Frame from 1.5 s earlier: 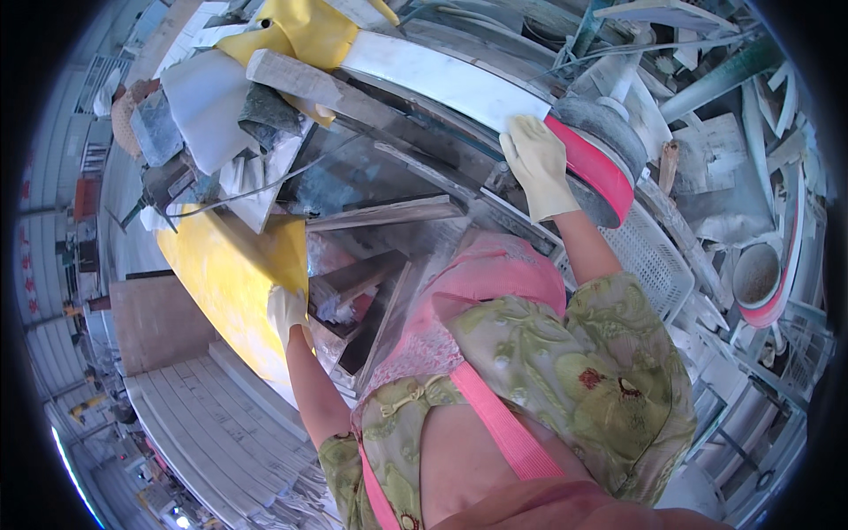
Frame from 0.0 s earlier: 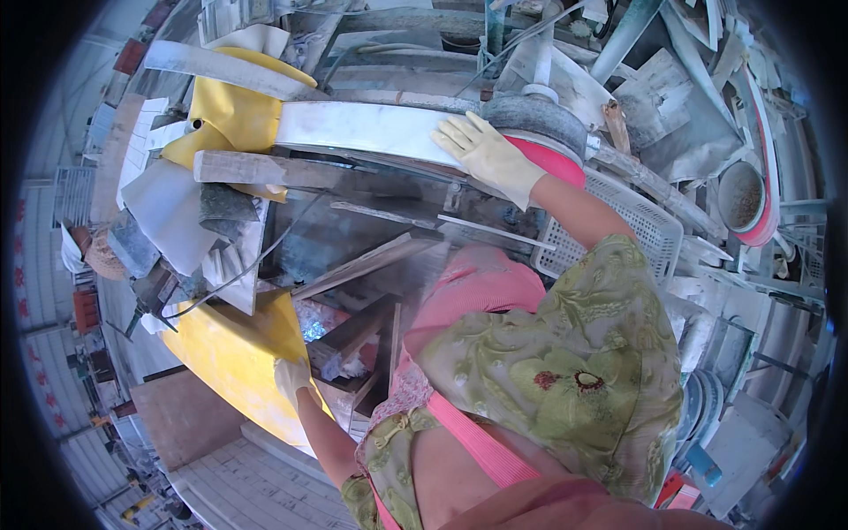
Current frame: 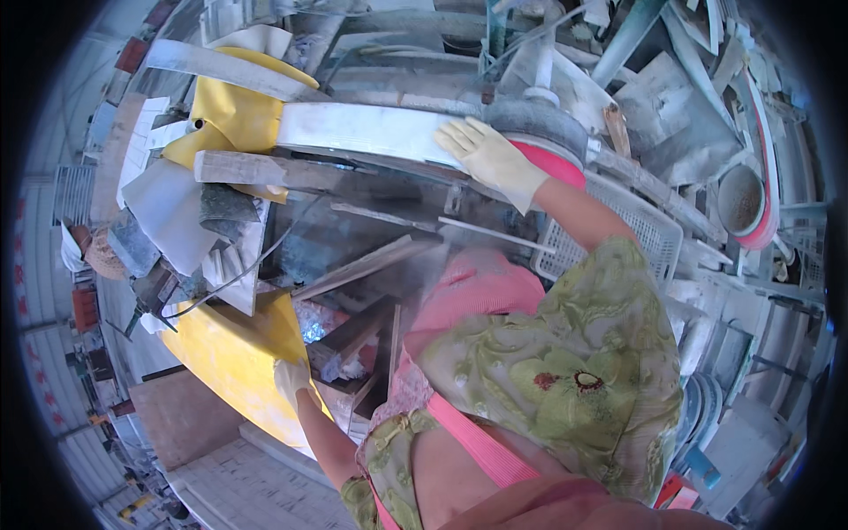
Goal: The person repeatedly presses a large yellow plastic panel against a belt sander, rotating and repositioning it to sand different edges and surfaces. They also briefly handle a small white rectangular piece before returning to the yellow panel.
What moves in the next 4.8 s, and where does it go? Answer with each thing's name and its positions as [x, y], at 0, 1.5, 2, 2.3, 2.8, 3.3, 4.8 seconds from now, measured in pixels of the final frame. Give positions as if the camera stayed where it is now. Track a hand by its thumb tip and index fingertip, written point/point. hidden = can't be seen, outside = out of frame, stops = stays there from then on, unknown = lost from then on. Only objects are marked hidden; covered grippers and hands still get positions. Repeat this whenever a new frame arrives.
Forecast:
stack of white marble tiles: [458, 140] [300, 282] [303, 424] [314, 416] [312, 418] [310, 422] [304, 421]
white square marble tile: hidden hidden hidden hidden [395, 130] [365, 128] [296, 413]
left hand: [297, 360]/[287, 362] [300, 355]/[283, 356] [294, 413]/[308, 412] [300, 415]/[304, 418] [296, 416]/[300, 419] [296, 421]/[298, 420] [290, 414]/[304, 409]
right hand: [463, 153]/[438, 134] [296, 281]/[304, 277] [315, 429]/[298, 420] [320, 301]/[307, 293] [415, 146]/[378, 124] [380, 140]/[354, 128] [299, 428]/[286, 411]

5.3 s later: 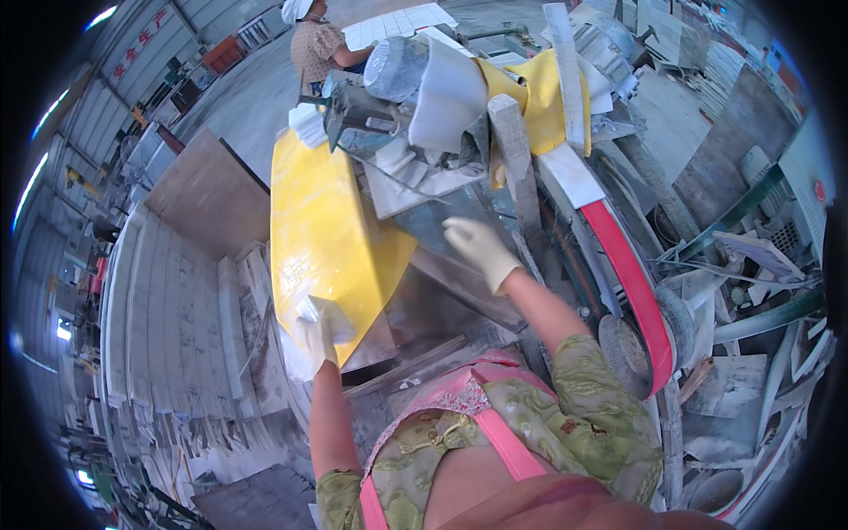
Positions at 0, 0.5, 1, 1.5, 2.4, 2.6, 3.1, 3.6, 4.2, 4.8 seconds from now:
white square marble tile: hidden [580, 194] [558, 168] [581, 200] [614, 240] [599, 221] [593, 221] [522, 212] [340, 313] hidden
left hand: [324, 311]/[305, 314] [322, 312]/[305, 311] [318, 318]/[299, 315] [319, 312]/[308, 310] [317, 307]/[309, 309] [318, 307]/[311, 309] [319, 309]/[316, 306] [329, 298]/[322, 312] [331, 297]/[319, 297] [329, 304]/[313, 310]
right hand: [450, 235]/[447, 226] [579, 176]/[592, 171] [543, 171]/[565, 153] [569, 204]/[590, 187] [621, 252]/[619, 230] [615, 238]/[611, 214] [605, 240]/[598, 202] [514, 204]/[519, 199] [330, 336]/[332, 306] [554, 165]/[566, 166]

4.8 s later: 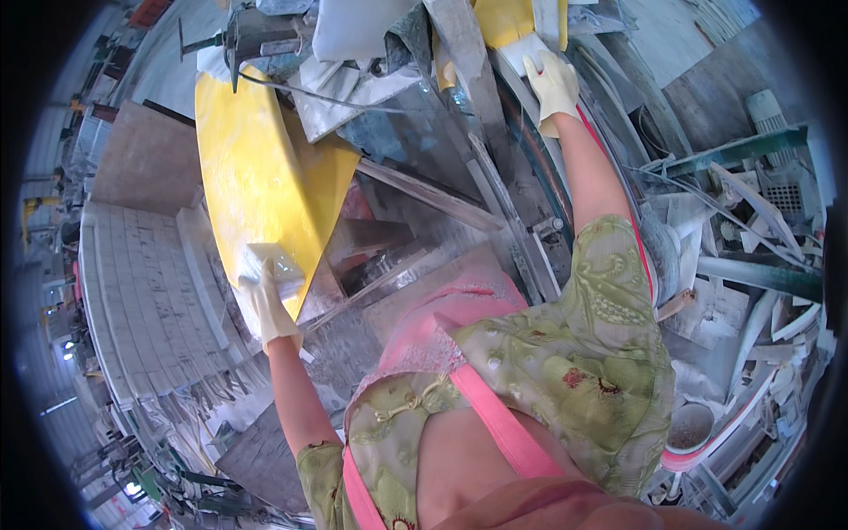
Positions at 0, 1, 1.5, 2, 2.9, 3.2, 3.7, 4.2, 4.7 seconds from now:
stack of white marble tiles: [269, 269] [271, 271] [269, 262] [272, 263] [271, 264] [272, 263] [281, 260] [269, 277] [296, 252]
white square marble tile: [533, 61] [574, 128] [580, 122] [305, 208] hidden hidden hidden hidden hidden
left hand: [266, 262]/[255, 267] [267, 258]/[257, 263] [278, 253]/[257, 250] [269, 246]/[258, 258] [285, 249]/[258, 267] [285, 254]/[259, 269] [290, 256]/[273, 266] [265, 265]/[265, 265] [268, 283]/[281, 278]
right hand: [519, 60]/[535, 60] [580, 166]/[586, 133] [580, 139]/[579, 121] [315, 198]/[316, 203] [255, 243]/[257, 242] [257, 242]/[267, 249] [264, 223]/[269, 232] [282, 220]/[279, 215] [317, 214]/[310, 201]

